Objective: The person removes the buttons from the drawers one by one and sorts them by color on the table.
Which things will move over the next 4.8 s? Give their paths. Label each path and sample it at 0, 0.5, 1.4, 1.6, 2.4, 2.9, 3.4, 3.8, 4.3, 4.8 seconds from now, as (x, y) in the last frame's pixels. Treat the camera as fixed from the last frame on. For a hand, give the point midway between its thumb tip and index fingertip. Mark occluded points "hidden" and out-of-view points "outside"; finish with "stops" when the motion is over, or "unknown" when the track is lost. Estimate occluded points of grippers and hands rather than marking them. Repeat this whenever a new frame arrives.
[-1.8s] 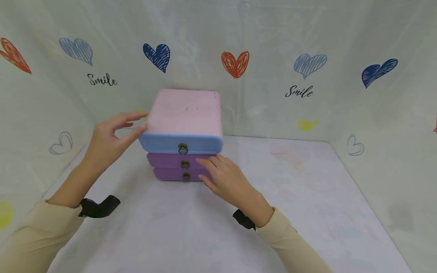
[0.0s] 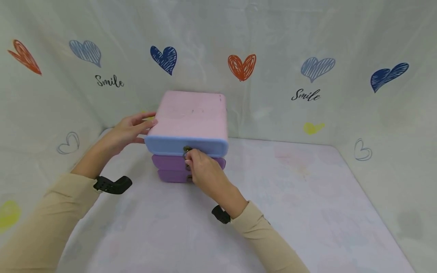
light blue drawer: (186, 146) (185, 148) (184, 157) (183, 159) (182, 168) (181, 171) (180, 174) (179, 177) stops
right hand: (184, 161) (184, 165) (182, 179) (181, 184) (178, 199) (178, 208) (176, 214) (175, 220) (174, 225) (174, 228)

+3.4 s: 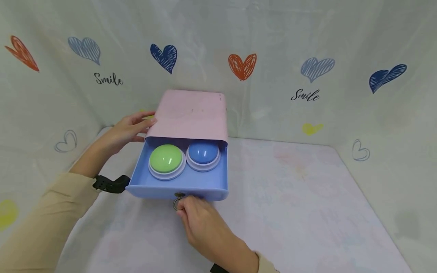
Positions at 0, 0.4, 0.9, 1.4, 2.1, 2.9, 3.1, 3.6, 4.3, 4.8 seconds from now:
right hand: (176, 213) (175, 219) (174, 224) (173, 227) (177, 225) (204, 195) (205, 181) (195, 170) (191, 168) (189, 169)

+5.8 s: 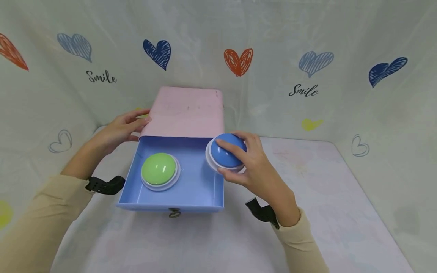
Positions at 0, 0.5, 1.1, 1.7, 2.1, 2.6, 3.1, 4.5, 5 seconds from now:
blue push button: (227, 153) (249, 152) (249, 159) (246, 165) (243, 168) (244, 168) (243, 168) (246, 173) (246, 173)
right hand: (217, 159) (242, 155) (241, 161) (240, 166) (240, 172) (240, 172) (240, 173) (246, 161) (229, 158)

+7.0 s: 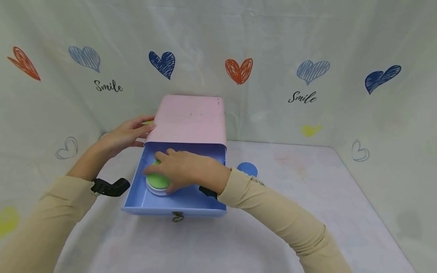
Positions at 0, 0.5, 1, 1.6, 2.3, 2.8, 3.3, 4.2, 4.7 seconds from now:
green push button: (162, 177) (160, 173) (161, 160) (196, 149) (256, 150) (273, 164) (278, 171) (277, 175) (278, 176)
right hand: (149, 186) (147, 182) (149, 168) (184, 155) (247, 153) (268, 165) (273, 171) (274, 175) (274, 176)

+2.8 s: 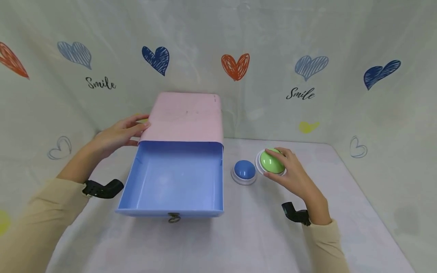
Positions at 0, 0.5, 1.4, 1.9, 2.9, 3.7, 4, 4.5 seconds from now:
green push button: (271, 162) (276, 170) (275, 173) stops
right hand: (265, 164) (271, 169) (272, 173) (272, 174) (264, 173) (202, 247) (181, 248) (170, 235)

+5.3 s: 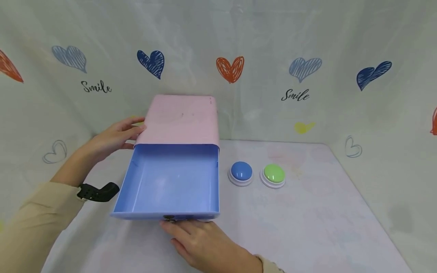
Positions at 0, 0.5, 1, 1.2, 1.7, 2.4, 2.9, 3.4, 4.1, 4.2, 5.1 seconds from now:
light blue drawer: (170, 186) (170, 186) (170, 185) (170, 185) (169, 185) (171, 173) (173, 163) (175, 155) (176, 151) stops
right hand: (162, 236) (166, 236) (168, 233) (168, 234) (165, 235) (166, 207) (169, 189) (172, 173) (173, 166) (172, 166) (180, 176)

